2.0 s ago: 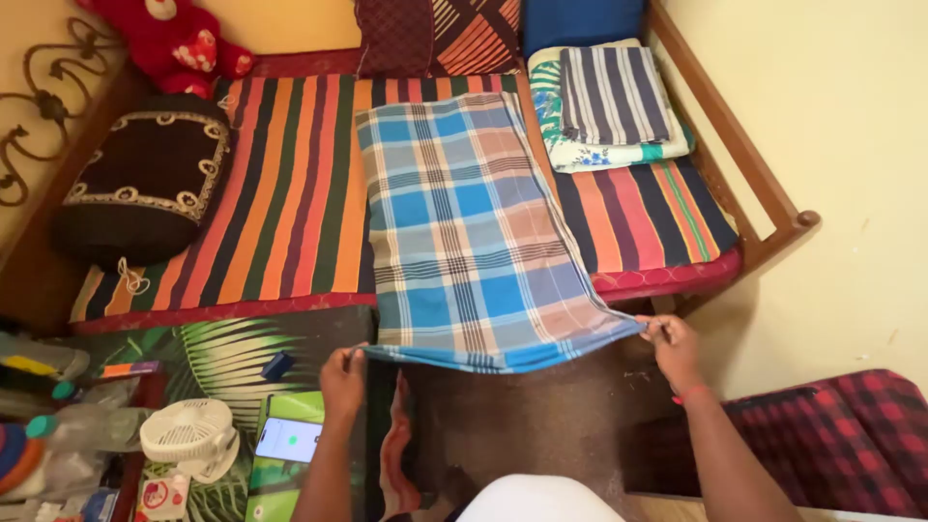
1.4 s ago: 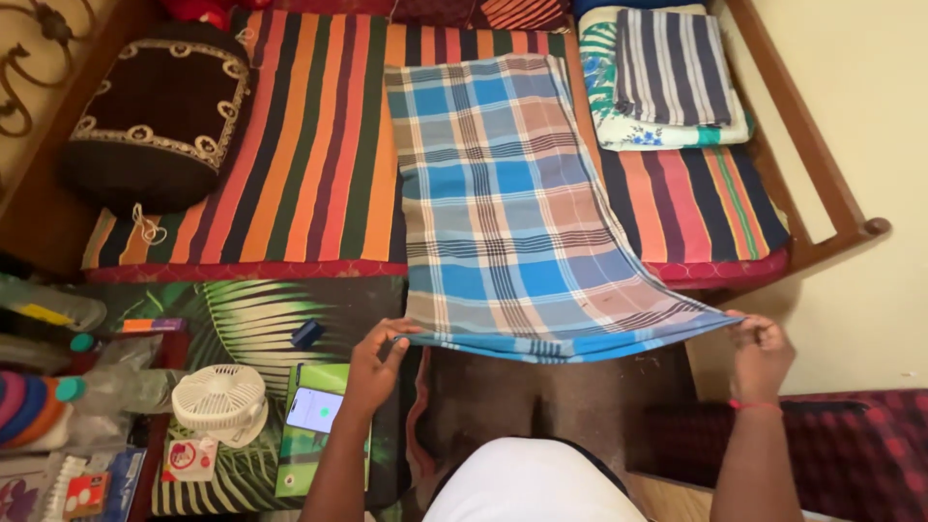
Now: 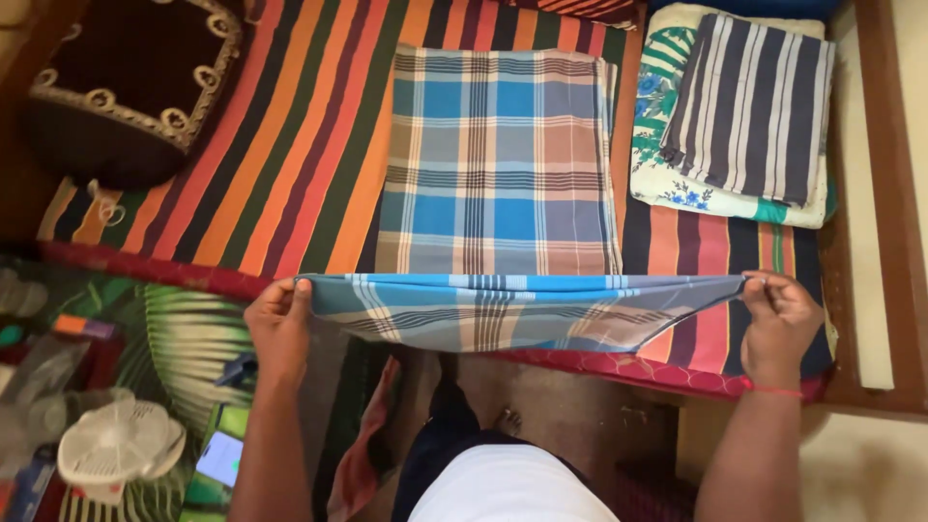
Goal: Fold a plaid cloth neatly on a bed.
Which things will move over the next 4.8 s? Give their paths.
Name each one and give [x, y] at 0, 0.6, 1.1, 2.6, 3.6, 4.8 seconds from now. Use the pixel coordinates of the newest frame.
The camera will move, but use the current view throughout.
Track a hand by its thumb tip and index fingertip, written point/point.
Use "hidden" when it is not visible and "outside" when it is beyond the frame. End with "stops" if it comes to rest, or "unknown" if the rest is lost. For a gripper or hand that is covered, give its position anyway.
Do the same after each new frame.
blue and brown plaid cloth: [500, 218] [500, 176] [492, 145] [472, 141] [476, 145] [489, 133]
left hand: [304, 281]/[310, 282] [357, 77]/[361, 87] [386, 102]/[386, 107] [355, 253]/[345, 246] [358, 246]/[349, 239] [353, 253]/[344, 242]
right hand: [750, 280]/[753, 276] [692, 74]/[690, 74] [585, 107]/[589, 112] [599, 257]/[626, 244] [607, 253]/[618, 249] [632, 268]/[642, 267]

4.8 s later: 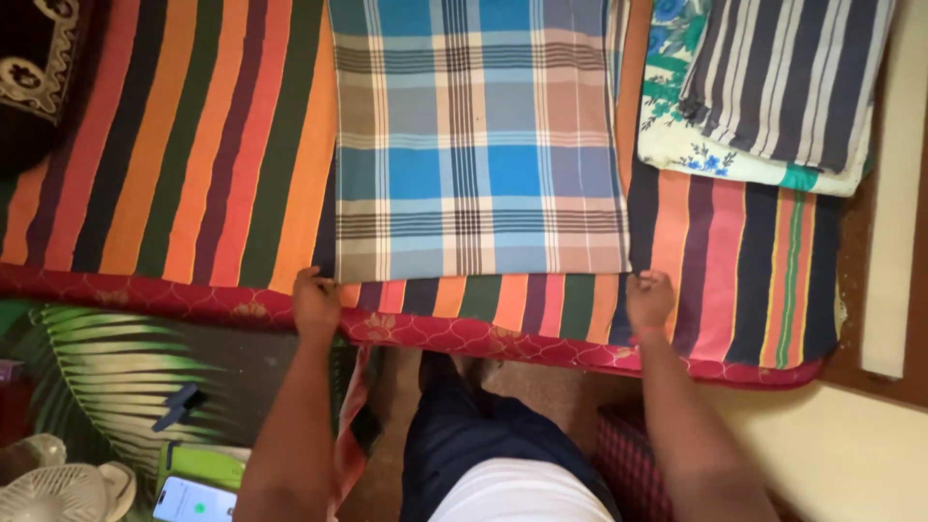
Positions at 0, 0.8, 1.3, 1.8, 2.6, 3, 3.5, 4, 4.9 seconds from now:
blue and brown plaid cloth: [476, 116] [450, 140] stops
left hand: [332, 279]/[321, 266] [496, 307]/[497, 278] [549, 294]/[551, 256] [557, 295]/[559, 257] [520, 273]/[512, 241] [396, 229]/[380, 199] [379, 176]/[361, 150] [348, 59]/[329, 27] [311, 29]/[302, 5]
right hand: [633, 275]/[643, 274] [540, 314]/[546, 292] [641, 290]/[682, 280] [745, 320]/[792, 329] [672, 290]/[714, 281] [472, 234]/[484, 196] [399, 186]/[404, 153] [413, 54]/[428, 19] [410, 40]/outside

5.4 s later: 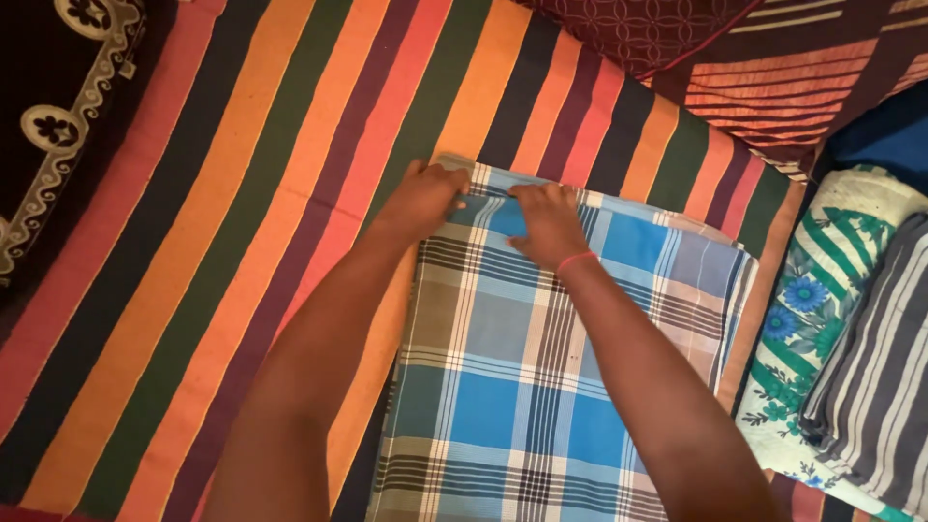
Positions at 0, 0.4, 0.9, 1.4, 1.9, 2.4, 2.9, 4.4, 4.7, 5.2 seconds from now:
blue and brown plaid cloth: [558, 362] [554, 365] [559, 372] [582, 390] stops
left hand: [451, 204]/[460, 193] [447, 191]/[446, 178] [436, 179]/[431, 173] [502, 341]/[480, 306] [444, 467]/[419, 423] [455, 475]/[428, 426] [411, 512]/[383, 472] [395, 510]/[370, 461] [398, 506]/[375, 457] [394, 518]/[372, 468]
right hand: [510, 241]/[512, 189] [659, 268]/[665, 237] [692, 239]/[706, 228] [644, 352]/[683, 332] [644, 472]/[682, 451] [657, 469]/[703, 451] [666, 504]/[705, 478] [412, 497]/[419, 446] [421, 498]/[433, 445] [544, 458]/[588, 428]

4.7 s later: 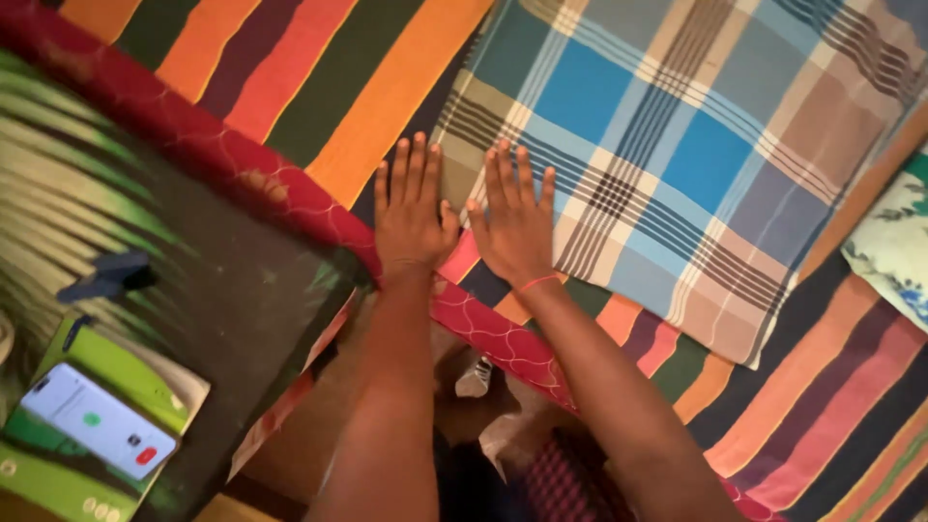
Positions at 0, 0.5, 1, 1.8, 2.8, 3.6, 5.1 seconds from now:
left hand: [447, 202]/[433, 142] [442, 211]/[428, 151] [480, 183]/[454, 134] [634, 209]/[647, 151] [627, 209]/[637, 153] [635, 204]/[646, 147] [502, 151]/[483, 91]
right hand: [472, 200]/[495, 150] [607, 206]/[666, 189] [692, 270]/[754, 267] [732, 266]/[796, 262] [855, 36]/[911, 7] outside [755, 288]/[814, 282]

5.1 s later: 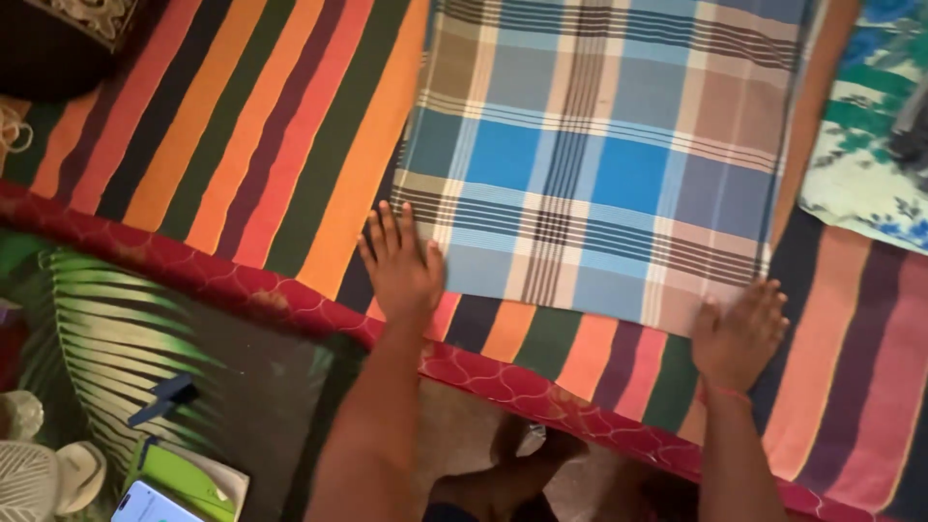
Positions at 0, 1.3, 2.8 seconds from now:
right hand: [709, 301]/[765, 281] outside outside

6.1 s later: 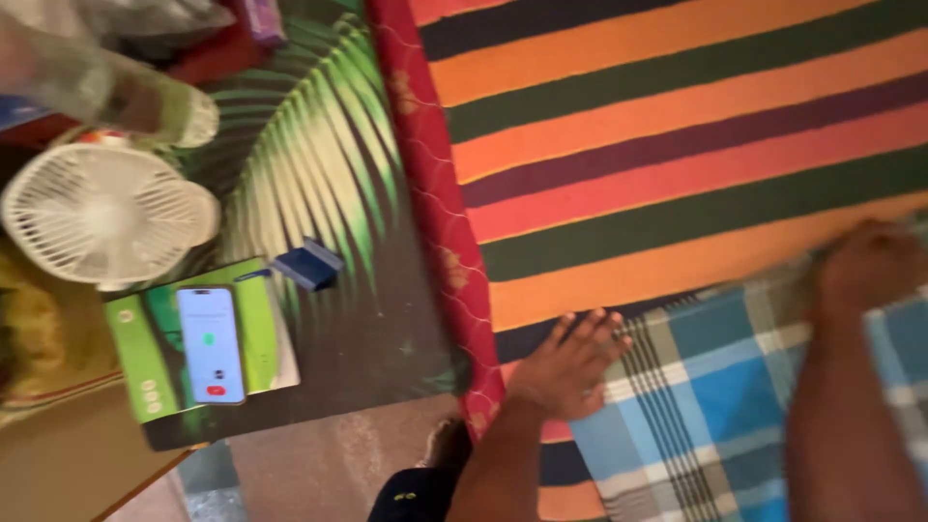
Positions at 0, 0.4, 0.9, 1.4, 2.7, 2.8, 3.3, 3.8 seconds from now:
left hand: [600, 388]/[625, 339] [605, 405]/[622, 359] [610, 391]/[629, 348] [613, 386]/[626, 343] [610, 373]/[624, 331] [610, 373]/[624, 331] [609, 370]/[626, 328] [615, 369]/[631, 327]
right hand: [860, 228]/[854, 240] [614, 397]/[651, 365] [615, 387]/[652, 353] [618, 385]/[651, 349] [622, 369]/[647, 333] stops

